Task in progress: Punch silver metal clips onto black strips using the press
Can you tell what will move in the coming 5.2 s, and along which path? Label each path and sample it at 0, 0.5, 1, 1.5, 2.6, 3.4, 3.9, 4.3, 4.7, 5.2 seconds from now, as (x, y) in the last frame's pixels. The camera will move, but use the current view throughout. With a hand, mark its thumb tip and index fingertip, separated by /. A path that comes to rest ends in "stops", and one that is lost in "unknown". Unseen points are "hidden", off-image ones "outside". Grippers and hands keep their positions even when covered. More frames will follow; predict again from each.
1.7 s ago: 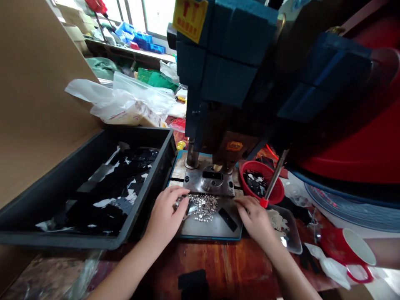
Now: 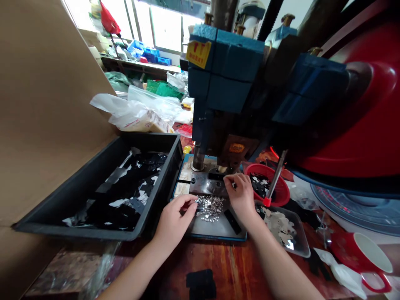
left hand: (195, 204)/(198, 200) (204, 185)/(204, 182) (201, 188)/(202, 186) (201, 193)/(203, 191) (213, 174)/(215, 172) (202, 174)/(202, 170) (208, 184)/(210, 180) (203, 193)/(204, 190) (193, 202)/(196, 198) (191, 212)/(196, 208)
right hand: (226, 179)/(224, 181) (217, 182)/(216, 177) (219, 187)/(217, 179) (221, 184)/(216, 176) (221, 185)/(219, 177) (270, 200)/(251, 196) (268, 206)/(251, 200) (266, 202)/(253, 199) (276, 206)/(257, 198) (264, 197)/(250, 196)

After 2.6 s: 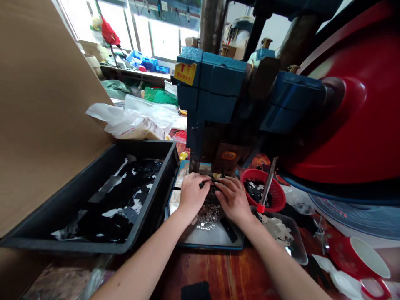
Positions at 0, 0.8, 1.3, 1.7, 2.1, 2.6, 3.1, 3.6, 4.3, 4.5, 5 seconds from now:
black strip: (212, 182) (212, 183) (212, 183) (212, 183) (212, 183) (212, 183) (228, 181) (232, 218) hidden hidden hidden
black strip: (228, 229) (228, 229) (228, 229) (228, 229) (228, 229) (228, 229) (228, 229) (235, 235) (196, 226) (198, 214) (202, 208)
left hand: (209, 180)/(211, 179) (197, 181)/(198, 177) (203, 192)/(205, 187) (198, 200)/(200, 198) (188, 211)/(191, 206) (186, 221)/(191, 216) (196, 236)/(200, 232) (237, 256)/(242, 241) (196, 220)/(195, 214) (193, 210)/(191, 200) (192, 208)/(194, 198)
right hand: (217, 192)/(215, 184) (265, 206)/(247, 202) (263, 212)/(247, 207) (262, 209)/(248, 205) (271, 212)/(252, 204) (259, 204)/(246, 203) (226, 180)/(225, 181) (236, 209)/(231, 205) (223, 197)/(221, 198) (218, 186)/(215, 185) (221, 198)/(212, 198)

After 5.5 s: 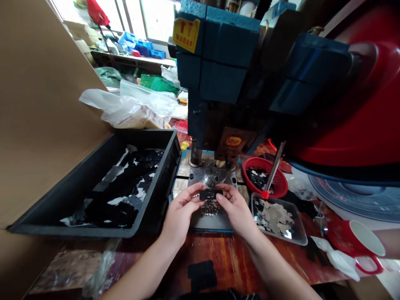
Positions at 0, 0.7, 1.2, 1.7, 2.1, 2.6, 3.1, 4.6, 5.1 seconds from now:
black strip: (210, 195) (216, 169) (216, 172) (216, 172) (216, 172) (216, 172) (211, 171) (215, 172) (215, 173)
left hand: (200, 203)/(202, 186) (211, 168)/(213, 165) (208, 174)/(210, 167) (187, 214)/(190, 204) (194, 204)/(191, 193) (187, 190)/(190, 189) (198, 185)/(203, 181) (210, 167)/(214, 165) (211, 168)/(215, 166)
right hand: (217, 195)/(216, 188) (222, 170)/(220, 167) (232, 174)/(229, 172) (231, 223)/(229, 208) (236, 235)/(228, 228) (227, 185)/(225, 185) (217, 178)/(213, 172) (218, 180)/(216, 172) (218, 181)/(215, 174)

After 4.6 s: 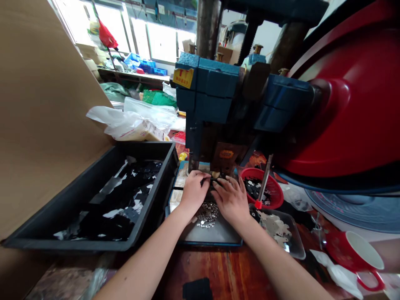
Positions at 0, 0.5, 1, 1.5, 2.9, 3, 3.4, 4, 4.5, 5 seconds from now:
black strip: hidden hidden hidden hidden (203, 261) (205, 253) (195, 227) (203, 230) (217, 224) (215, 227)
black strip: hidden hidden hidden hidden (200, 256) (202, 247) (192, 221) (200, 217) (202, 223) (202, 226)
left hand: (207, 177)/(210, 176) (207, 178)/(211, 177) (197, 179)/(196, 173) (179, 224)/(181, 213) (197, 257)/(198, 261) (198, 250)/(199, 254) (192, 223)/(193, 216) (199, 222)/(198, 212) (204, 227)/(201, 215) (208, 231)/(203, 217)
right hand: (214, 191)/(212, 183) (214, 192)/(211, 184) (256, 198)/(242, 194) (260, 202)/(249, 202) (218, 209)/(216, 211) (218, 195)/(216, 197) (218, 189)/(213, 184) (214, 218)/(215, 227) (228, 212)/(230, 223) (225, 220)/(220, 213)

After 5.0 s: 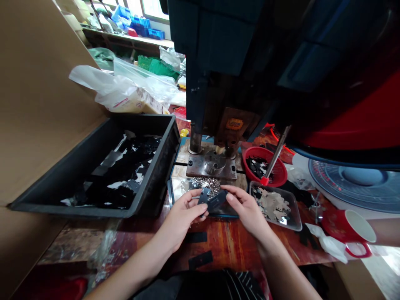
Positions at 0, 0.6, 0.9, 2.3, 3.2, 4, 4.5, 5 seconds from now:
black strip: (216, 201) (215, 197) (212, 181) (212, 158) (215, 158) stops
black strip: (202, 199) (202, 196) (194, 196) (198, 201) (201, 204) (233, 202) stops
black strip: (197, 238) (197, 238) (197, 238) (197, 238) (197, 238) (198, 236) (207, 233) (213, 224)
left hand: (209, 204)/(204, 192) (207, 199)/(203, 191) (202, 188)/(196, 182) (200, 200)/(201, 190) (195, 193)/(201, 186) (194, 240)/(198, 232) (202, 228)/(205, 223) (205, 219)/(207, 215)
right hand: (227, 195)/(221, 188) (224, 188)/(227, 203) (220, 176)/(218, 178) (218, 156)/(215, 156) (213, 190)/(206, 188) (236, 220)/(232, 215) (217, 238)/(212, 225) (222, 231)/(219, 229)

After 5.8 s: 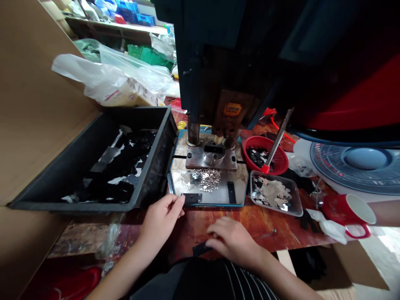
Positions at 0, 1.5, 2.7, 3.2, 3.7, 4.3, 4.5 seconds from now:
black strip: (192, 198) (193, 197) hidden (203, 207) (207, 196) stops
black strip: (202, 248) (208, 219) (211, 197) (207, 196) stops
left hand: (186, 199)/(182, 212) (193, 221)/(198, 209) (181, 208)/(184, 197) (196, 204)/(198, 202) (191, 182)/(193, 176) (196, 181)/(196, 181) (196, 181)/(196, 181)
right hand: (208, 240)/(209, 237) (215, 217)/(208, 210) (222, 195)/(218, 194) (207, 215)/(205, 203) (219, 197)/(216, 188) (231, 175)/(230, 176) (232, 174)/(230, 176)

